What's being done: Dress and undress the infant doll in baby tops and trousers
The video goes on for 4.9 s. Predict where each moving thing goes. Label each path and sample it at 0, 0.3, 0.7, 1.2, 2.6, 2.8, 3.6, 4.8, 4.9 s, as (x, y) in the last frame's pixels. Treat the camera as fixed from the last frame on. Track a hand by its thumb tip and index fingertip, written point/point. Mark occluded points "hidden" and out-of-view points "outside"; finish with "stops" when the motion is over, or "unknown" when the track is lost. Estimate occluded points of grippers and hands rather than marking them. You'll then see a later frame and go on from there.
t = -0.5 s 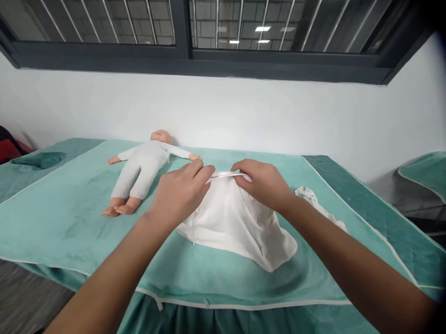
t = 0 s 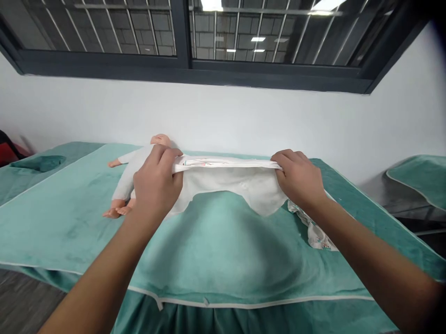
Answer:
white printed baby top: (226, 178) (224, 194) (224, 212) (226, 212) (222, 194) stops
left hand: (173, 166)/(179, 155) (168, 168)/(171, 163) (192, 184)/(191, 178) (212, 198)/(217, 197) (213, 173)/(206, 172) (212, 172)/(206, 170) (214, 177)/(209, 175) (213, 187)/(212, 182) (213, 187)/(212, 182)
right hand: (280, 168)/(271, 164) (288, 169)/(281, 168) (258, 186)/(253, 179) (231, 192)/(231, 183) (232, 177)/(238, 168) (233, 176)/(238, 166) (225, 181)/(224, 176) (263, 182)/(263, 183) (267, 182)/(269, 185)

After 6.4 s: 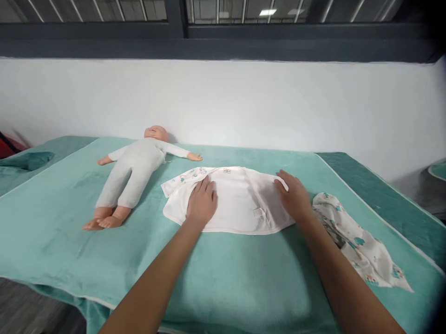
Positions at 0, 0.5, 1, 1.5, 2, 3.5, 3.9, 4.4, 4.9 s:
white printed baby top: (230, 200) (229, 201) (216, 202) (218, 203) (226, 204) (250, 209) (250, 209) (250, 209) (176, 201)
infant doll: (141, 159) (141, 159) (141, 159) (141, 159) (141, 159) (147, 167) (208, 185) (228, 197) (232, 202)
left hand: (214, 191)/(215, 183) (208, 192)/(209, 179) (200, 192)/(202, 181) (205, 194)/(211, 188) (211, 197)/(216, 193) (127, 165)/(138, 166) (191, 193)/(195, 180) (217, 201)/(213, 189) (203, 192)/(210, 191)
right hand: (274, 182)/(272, 175) (210, 180)/(206, 176) (208, 171)/(208, 173) (210, 171)/(208, 167) (217, 180)/(216, 173) (151, 138)/(158, 137) (208, 144)/(216, 144) (228, 152)/(234, 149) (192, 175)/(194, 172)

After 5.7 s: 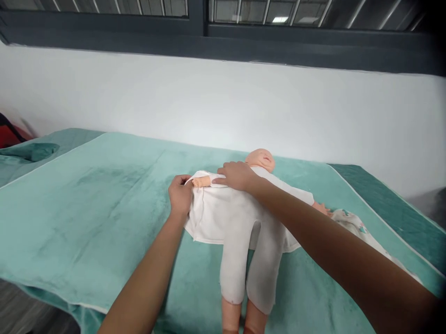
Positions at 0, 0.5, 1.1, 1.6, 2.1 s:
white printed baby top: (210, 213) (210, 223) (211, 223) (198, 193) (230, 223)
infant doll: (254, 212) (251, 213) (253, 203) (239, 206) (241, 207)
left hand: (191, 181)/(192, 179) (213, 182)/(216, 183) (214, 183)/(217, 183) (220, 167)/(222, 172) (236, 178)/(236, 179)
right hand: (212, 180)/(221, 179) (215, 177)/(216, 176) (281, 184)/(283, 183) (257, 188)/(266, 175) (254, 189)/(263, 177)

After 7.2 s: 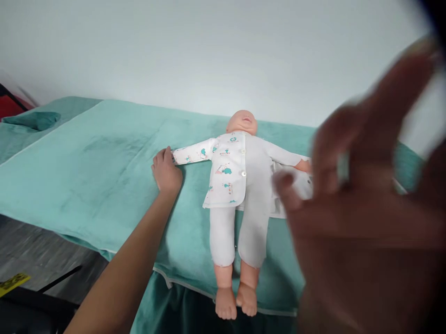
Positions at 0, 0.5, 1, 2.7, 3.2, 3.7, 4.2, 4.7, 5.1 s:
white printed baby top: (226, 172) (226, 173) (223, 174) (215, 176) (215, 176) (215, 176) (274, 190) (274, 189) (273, 184)
infant doll: (244, 186) (244, 186) (244, 186) (244, 186) (244, 186) (244, 186) (242, 183) (235, 180) (233, 180)

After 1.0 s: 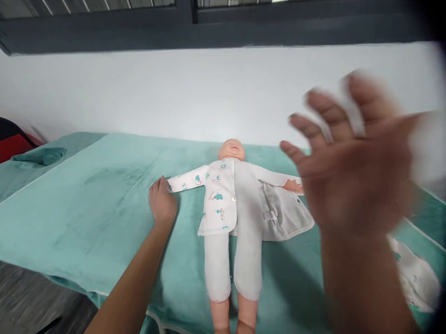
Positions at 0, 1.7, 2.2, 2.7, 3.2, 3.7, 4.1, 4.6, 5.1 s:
white printed baby top: (221, 197) (213, 199) (213, 199) (213, 199) (272, 210) (272, 209) (270, 205) (284, 190) (268, 196)
infant doll: (236, 206) (236, 206) (236, 206) (236, 206) (236, 207) (230, 204) (227, 205) (221, 202) (229, 203)

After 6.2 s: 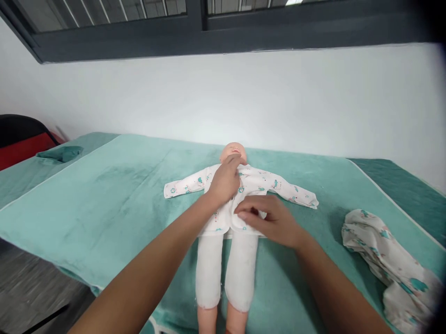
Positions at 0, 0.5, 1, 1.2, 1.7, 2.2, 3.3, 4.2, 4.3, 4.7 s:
white printed baby top: (240, 190) (243, 194) (233, 197) (233, 196) (235, 197) (233, 198) (234, 197) stops
left hand: (234, 172)/(249, 164) (249, 206)/(254, 194) (179, 196)/(176, 183) (172, 190)/(173, 178) (160, 189)/(162, 174) (165, 183)/(165, 175) (159, 188)/(164, 177) stops
right hand: (238, 214)/(239, 221) (259, 228)/(264, 238) (259, 238)/(265, 239) (262, 247)/(261, 249) (284, 186)/(284, 181) (251, 174)/(247, 168) (262, 246)/(264, 225) (283, 199)/(282, 196) (286, 195)/(287, 192) (301, 187)/(307, 186)

